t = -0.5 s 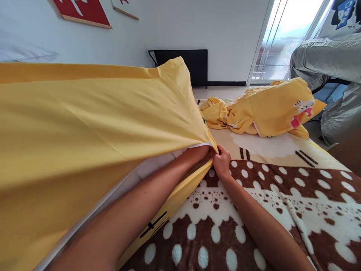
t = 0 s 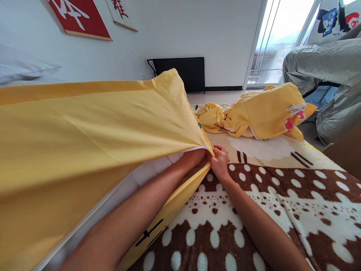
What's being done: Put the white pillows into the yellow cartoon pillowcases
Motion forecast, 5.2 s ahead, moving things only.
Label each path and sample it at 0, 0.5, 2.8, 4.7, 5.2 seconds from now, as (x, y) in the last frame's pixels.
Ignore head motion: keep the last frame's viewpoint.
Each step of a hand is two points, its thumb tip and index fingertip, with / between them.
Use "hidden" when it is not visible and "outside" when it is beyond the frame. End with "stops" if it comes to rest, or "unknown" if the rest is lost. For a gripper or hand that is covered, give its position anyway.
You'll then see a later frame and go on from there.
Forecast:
yellow cartoon pillowcase with "Hi" print: (96, 147) (95, 144) (74, 172) (175, 193) (181, 200)
white pillow: hidden hidden hidden (178, 147) (184, 160)
right hand: (208, 152)/(207, 154) (205, 154)/(202, 155) (236, 122)/(221, 127) (315, 220)/(305, 207) (333, 237)/(330, 222)

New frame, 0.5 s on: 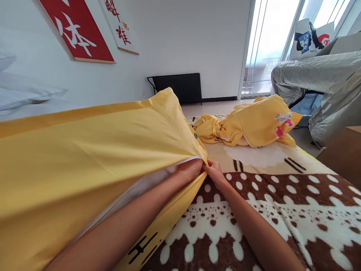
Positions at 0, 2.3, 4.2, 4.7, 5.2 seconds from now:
yellow cartoon pillowcase with "Hi" print: (99, 162) (78, 189) (173, 207) (180, 214) (163, 230)
white pillow: hidden hidden (176, 159) (183, 172) (169, 181)
right hand: (202, 165)/(200, 166) (225, 136)/(214, 139) (307, 226)/(300, 214) (329, 244)/(327, 229) (256, 215)/(243, 189)

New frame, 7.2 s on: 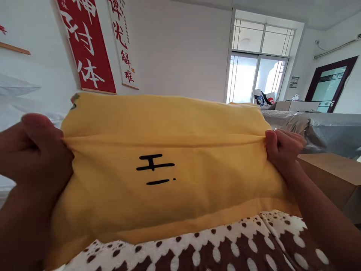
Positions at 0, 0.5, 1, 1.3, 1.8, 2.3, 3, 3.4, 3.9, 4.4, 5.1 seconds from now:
yellow cartoon pillowcase with "Hi" print: (169, 162) (168, 177) (181, 174) (179, 199) (185, 201) (191, 196) (195, 185) (198, 183) (196, 187) (195, 185) (201, 189)
white pillow: hidden (186, 217) hidden hidden hidden hidden hidden (203, 173) (194, 177) (192, 176) (184, 174)
right hand: (265, 136)/(277, 152) (238, 209)/(242, 200) (255, 171)/(252, 175) (252, 160)/(253, 165) (230, 181)/(236, 181) (234, 181)/(236, 181) (239, 181)/(239, 178) (241, 176)/(243, 180) (239, 180)/(239, 182) (239, 176)/(244, 177) (240, 171)/(242, 175)

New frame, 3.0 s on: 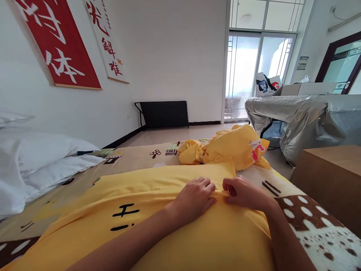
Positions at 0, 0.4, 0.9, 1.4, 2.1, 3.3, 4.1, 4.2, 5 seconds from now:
yellow cartoon pillowcase with "Hi" print: (164, 211) (164, 211) (160, 218) (160, 215) (167, 223) (170, 226) (164, 212) (163, 211) (160, 216)
white pillow: hidden (175, 193) (160, 200) (157, 200) (139, 201) (145, 201) stops
left hand: (212, 197)/(211, 196) (218, 196)/(219, 199) (221, 215)/(220, 216) (215, 198)/(218, 207) (213, 196)/(215, 204) (216, 194)/(214, 202) (216, 193)/(216, 195) (216, 193)/(216, 196) (220, 192)/(220, 196)
right hand: (231, 200)/(230, 196) (233, 194)/(236, 201) (230, 201)/(230, 204) (230, 192)/(236, 197) (232, 185)/(235, 193) (229, 185)/(234, 192) (222, 189)/(220, 196) (222, 191)/(219, 197) (230, 191)/(227, 196)

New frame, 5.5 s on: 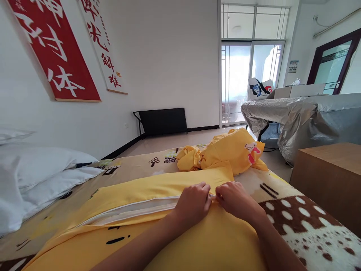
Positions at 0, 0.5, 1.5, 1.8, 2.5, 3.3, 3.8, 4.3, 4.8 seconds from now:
yellow cartoon pillowcase with "Hi" print: (161, 216) (168, 228) (176, 226) (173, 227) (167, 228) (158, 231) (141, 238) (122, 262) (123, 264)
white pillow: (141, 209) (130, 211) (110, 216) hidden hidden hidden hidden hidden hidden
left hand: (206, 196)/(205, 201) (193, 197)/(193, 204) (168, 197)/(166, 206) (161, 197)/(161, 207) (141, 202)/(139, 210) (114, 209)/(109, 220) (107, 218)/(102, 230) (102, 227)/(96, 241) (85, 234)/(80, 248)
right hand: (220, 195)/(224, 204) (202, 198)/(203, 203) (205, 194)/(205, 199) (205, 195)/(205, 199) (205, 195)/(206, 201) (204, 196)/(206, 204) (199, 198)/(209, 209) (142, 216)/(145, 220) (101, 231)/(109, 233)

